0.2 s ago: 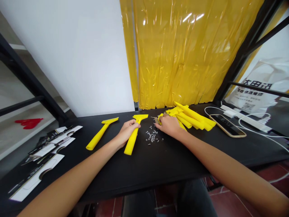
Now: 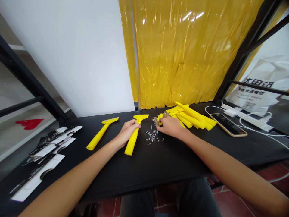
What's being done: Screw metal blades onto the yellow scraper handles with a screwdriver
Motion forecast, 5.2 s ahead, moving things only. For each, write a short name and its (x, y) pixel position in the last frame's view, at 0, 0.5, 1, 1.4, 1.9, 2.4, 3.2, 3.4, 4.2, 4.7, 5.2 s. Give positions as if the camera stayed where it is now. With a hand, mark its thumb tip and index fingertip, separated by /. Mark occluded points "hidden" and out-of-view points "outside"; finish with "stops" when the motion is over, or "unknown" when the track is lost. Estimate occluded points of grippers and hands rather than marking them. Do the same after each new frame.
yellow scraper handle: (133, 136) (134, 136) (136, 138) (132, 143) (131, 144) (131, 144) stops
metal blade: hidden (156, 120) (155, 109) (147, 120) (148, 118) (145, 123) (147, 127) stops
thin metal screwdriver: (154, 120) (155, 122) (164, 105) (156, 114) (154, 115) (152, 123) (151, 122) (151, 120) (164, 113) (157, 116) (159, 114)
left hand: (141, 126)/(139, 127) (142, 126)/(140, 128) (145, 123)/(146, 126) (148, 130)/(148, 124) (148, 126)/(148, 128) (148, 126)/(148, 128) (149, 128)/(147, 134) (147, 128)/(145, 133) stops
right hand: (158, 125)/(162, 125) (161, 125)/(163, 126) (160, 114)/(159, 115) (151, 125)/(153, 126) (152, 123)/(155, 125) (150, 126)/(149, 124) (148, 130)/(151, 130) (150, 124)/(149, 127) (161, 116)/(161, 118) (156, 119)/(163, 119) (159, 119)/(164, 118)

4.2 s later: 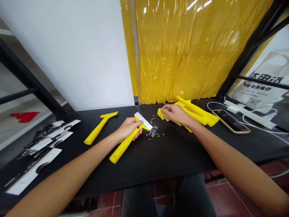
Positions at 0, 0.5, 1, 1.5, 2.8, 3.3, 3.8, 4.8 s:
small yellow clamp plate: (160, 114) (159, 112) (161, 113) (161, 109) (148, 126) (149, 128) (146, 125) (147, 126)
thin metal screwdriver: (164, 108) (157, 111) (159, 110) (162, 104) (149, 121) (149, 123) (157, 120) (156, 112)
left hand: (145, 122)/(143, 127) (146, 123)/(143, 129) (146, 122)/(144, 129) (146, 122)/(144, 128) (149, 128)/(145, 133) (148, 130)/(144, 134) (148, 126)/(144, 129) (149, 126)/(145, 130)
right hand: (161, 111)/(161, 113) (156, 114)/(163, 114) (159, 115)/(164, 114) (160, 113)/(162, 112) (144, 127)/(148, 126) (145, 125)/(151, 127) (158, 128)/(157, 125) (152, 122)/(153, 122)

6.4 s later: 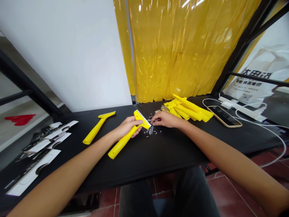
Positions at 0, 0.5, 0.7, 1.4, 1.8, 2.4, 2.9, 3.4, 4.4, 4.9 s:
yellow scraper handle: (126, 137) (125, 139) (127, 142) (128, 145) (127, 143) (127, 130) (122, 124) (122, 135) (125, 138) (122, 138)
metal blade: (144, 118) (146, 120) (150, 125) (152, 129) (151, 129) (152, 124) (144, 118) (136, 112) (144, 117) (144, 119)
small yellow clamp plate: (141, 120) (143, 122) (147, 127) (148, 128) (147, 129) hidden hidden hidden hidden hidden
thin metal screwdriver: (154, 121) (152, 107) (151, 118) (145, 113) (144, 115) (149, 110) (153, 108) (152, 117) (151, 109) (148, 115)
left hand: (144, 122)/(141, 125) (146, 125)/(143, 128) (149, 129)/(145, 132) (151, 132)/(149, 133) (150, 131)/(144, 136) (142, 129)/(148, 117) (137, 119)/(138, 116) (137, 117)/(139, 119) (145, 124)/(146, 132) (144, 127)/(143, 136)
right hand: (153, 124)/(151, 125) (151, 115)/(151, 115) (146, 120)/(145, 120) (144, 124)/(145, 117) (144, 123)/(145, 123) (147, 116)/(152, 118) (152, 116)/(153, 118) (155, 124)/(154, 124) (149, 118)/(146, 117) (149, 125)/(147, 124)

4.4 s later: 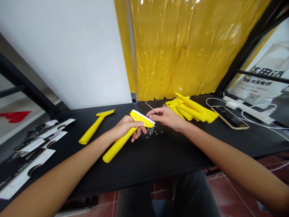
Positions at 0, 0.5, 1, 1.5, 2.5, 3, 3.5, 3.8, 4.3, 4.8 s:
yellow scraper handle: (124, 139) (120, 139) (121, 136) (123, 136) (121, 132) (120, 122) (125, 122) (125, 122) stops
metal blade: (144, 116) (144, 119) (144, 118) (144, 119) (142, 111) (145, 116) (152, 121) (152, 122) (151, 119) (151, 119)
thin metal screwdriver: (152, 108) (148, 115) (149, 114) (149, 116) (155, 104) (151, 108) (153, 106) (153, 106) (156, 104) (155, 102)
left hand: (145, 124)/(146, 132) (144, 127)/(142, 136) (144, 125)/(142, 126) (141, 119)/(138, 116) (142, 120)/(142, 125) (134, 120)/(142, 114) (139, 122)/(146, 112) (138, 122)/(147, 120) (137, 122)/(145, 120) (137, 123)/(149, 121)
right hand: (149, 118)/(147, 117) (149, 125)/(147, 124) (148, 124)/(146, 123) (147, 125)/(146, 123) (152, 111)/(151, 113) (150, 110)/(150, 116) (147, 120)/(157, 118) (148, 121)/(153, 118) (150, 111)/(155, 115) (150, 112)/(152, 115)

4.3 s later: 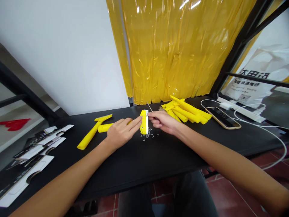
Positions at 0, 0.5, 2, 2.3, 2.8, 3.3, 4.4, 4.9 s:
yellow scraper handle: (121, 127) (120, 128) (115, 128) (120, 133) (120, 135) (118, 134) (120, 135) (121, 136)
metal blade: (147, 122) (147, 123) hidden (134, 111) (136, 113) (134, 115) (135, 117) (138, 117)
thin metal screwdriver: (151, 108) (151, 107) (152, 103) (151, 108) (150, 110) (149, 117) (147, 117) (150, 110)
left hand: (134, 126)/(142, 124) (133, 127)/(146, 125) (132, 120)/(135, 115) (133, 118)/(134, 120) (136, 120)/(134, 120) (134, 121)/(132, 122) (135, 123)/(133, 123) (137, 124)/(137, 122)
right hand: (146, 115)/(151, 118) (146, 116)/(148, 118) (150, 111)/(148, 110) (147, 113)/(147, 112) (147, 116)/(147, 114) (151, 124)/(151, 124) (147, 124)/(148, 125) (147, 118)/(146, 118)

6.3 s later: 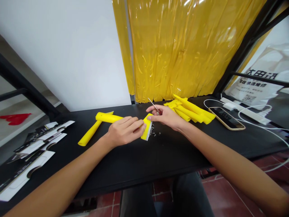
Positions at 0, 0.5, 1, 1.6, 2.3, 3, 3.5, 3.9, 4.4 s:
yellow scraper handle: (120, 121) (119, 119) (119, 130) (126, 139) stops
metal blade: (149, 130) (147, 121) (132, 105) (140, 114) (140, 114) (135, 114) (136, 114) stops
thin metal screwdriver: (154, 105) (155, 108) (151, 114) (152, 111) (147, 114) (148, 118) stops
left hand: (141, 130)/(142, 127) (136, 122)/(140, 123) (134, 115)/(130, 111) (142, 122)/(140, 120) (144, 124)/(141, 120) (138, 119)/(135, 118) (139, 120)/(136, 118) (139, 120)/(136, 118) (141, 122)/(137, 119)
right hand: (148, 118)/(147, 113) (151, 116)/(151, 118) (154, 123)/(153, 123) (147, 120)/(146, 120) (145, 125)/(148, 123) (151, 118)/(147, 120) (149, 119)/(146, 121) (150, 119)/(146, 121) (151, 120)/(150, 120)

